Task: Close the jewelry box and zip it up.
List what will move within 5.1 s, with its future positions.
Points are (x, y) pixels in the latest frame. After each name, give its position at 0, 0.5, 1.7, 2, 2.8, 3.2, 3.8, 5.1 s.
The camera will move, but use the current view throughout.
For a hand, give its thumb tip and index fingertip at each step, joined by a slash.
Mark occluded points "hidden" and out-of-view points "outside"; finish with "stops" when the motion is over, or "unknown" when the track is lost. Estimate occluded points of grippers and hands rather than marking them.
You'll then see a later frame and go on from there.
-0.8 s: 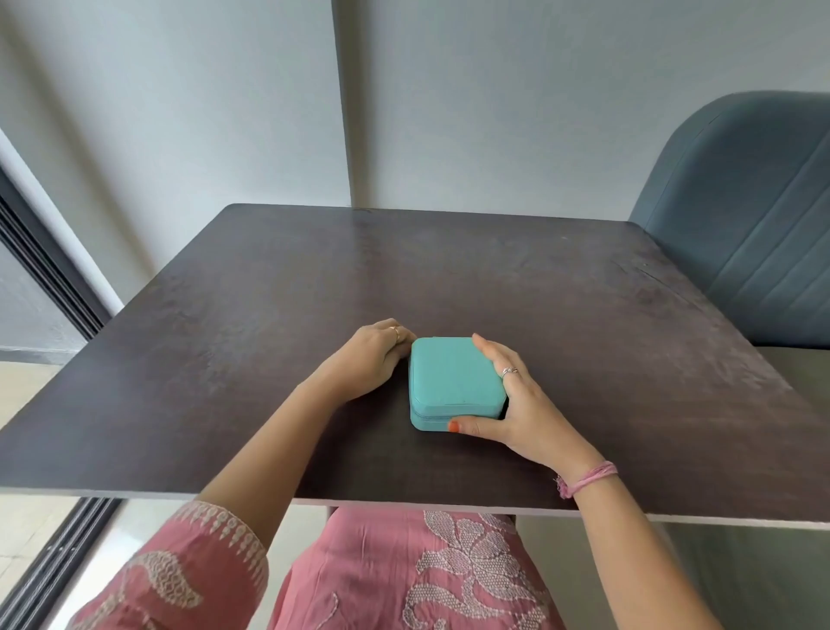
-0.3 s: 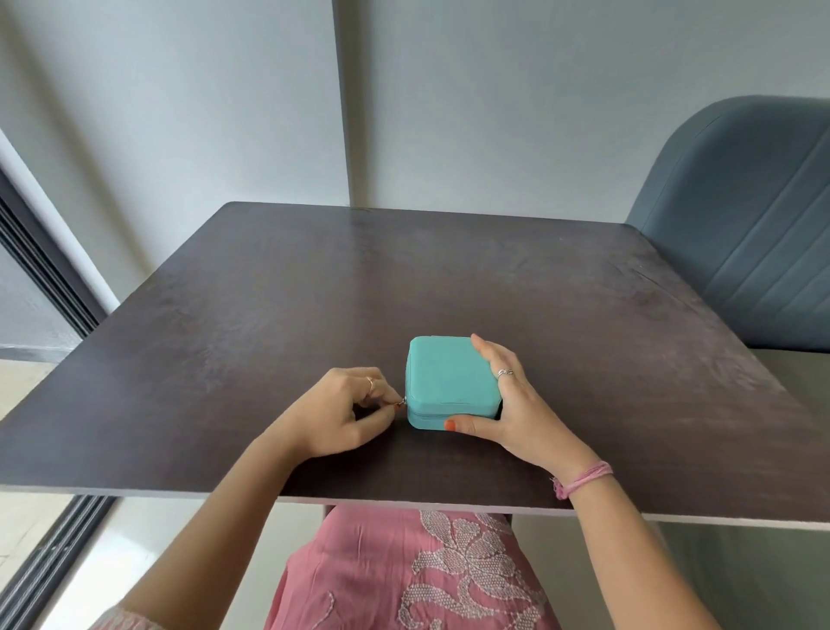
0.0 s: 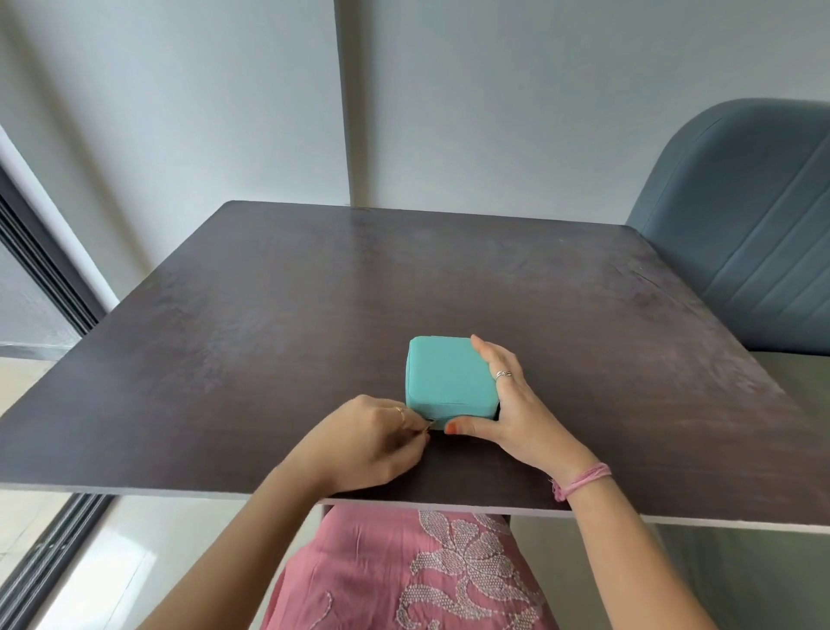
left hand: (425, 437)/(425, 442) (408, 381)/(401, 362) (453, 416)/(433, 339) (451, 414)/(433, 338) (443, 397)/(434, 340) (445, 396)/(433, 339) (446, 397)/(430, 339) (417, 382)/(403, 359)
right hand: (445, 425)/(470, 335) (465, 421)/(495, 371) (432, 435)/(453, 438) (432, 434)/(454, 441) (436, 436)/(457, 440) (454, 437)/(464, 441) (517, 398)/(514, 405) (508, 377)/(486, 360)

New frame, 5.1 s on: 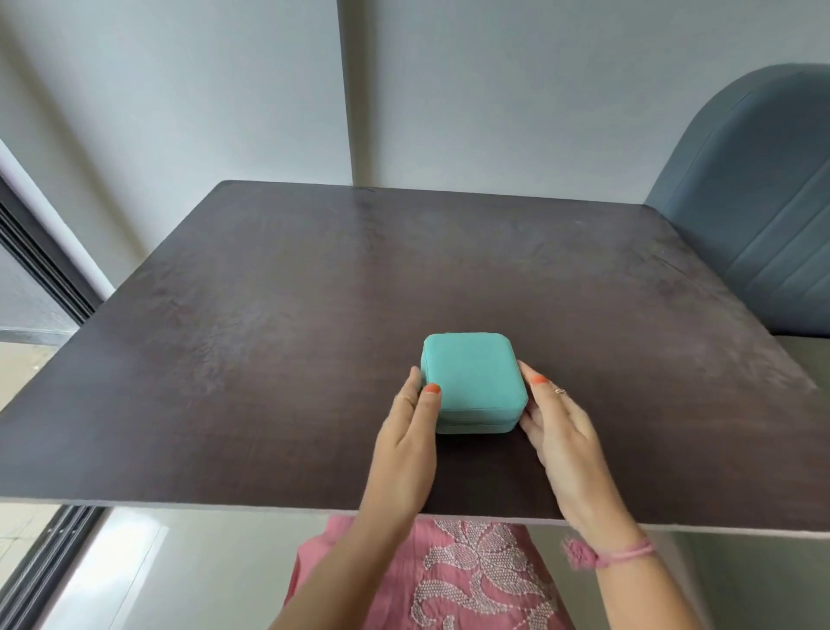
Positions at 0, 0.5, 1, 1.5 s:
turquoise jewelry box: (473, 382) (371, 319) (202, 261) (187, 263)
left hand: (434, 386)/(417, 359) (326, 316)/(330, 301) (157, 263)/(184, 250) (140, 264)/(150, 259)
right hand: (531, 378)/(507, 359) (422, 319)/(401, 304) (233, 251)/(213, 268) (213, 256)/(202, 268)

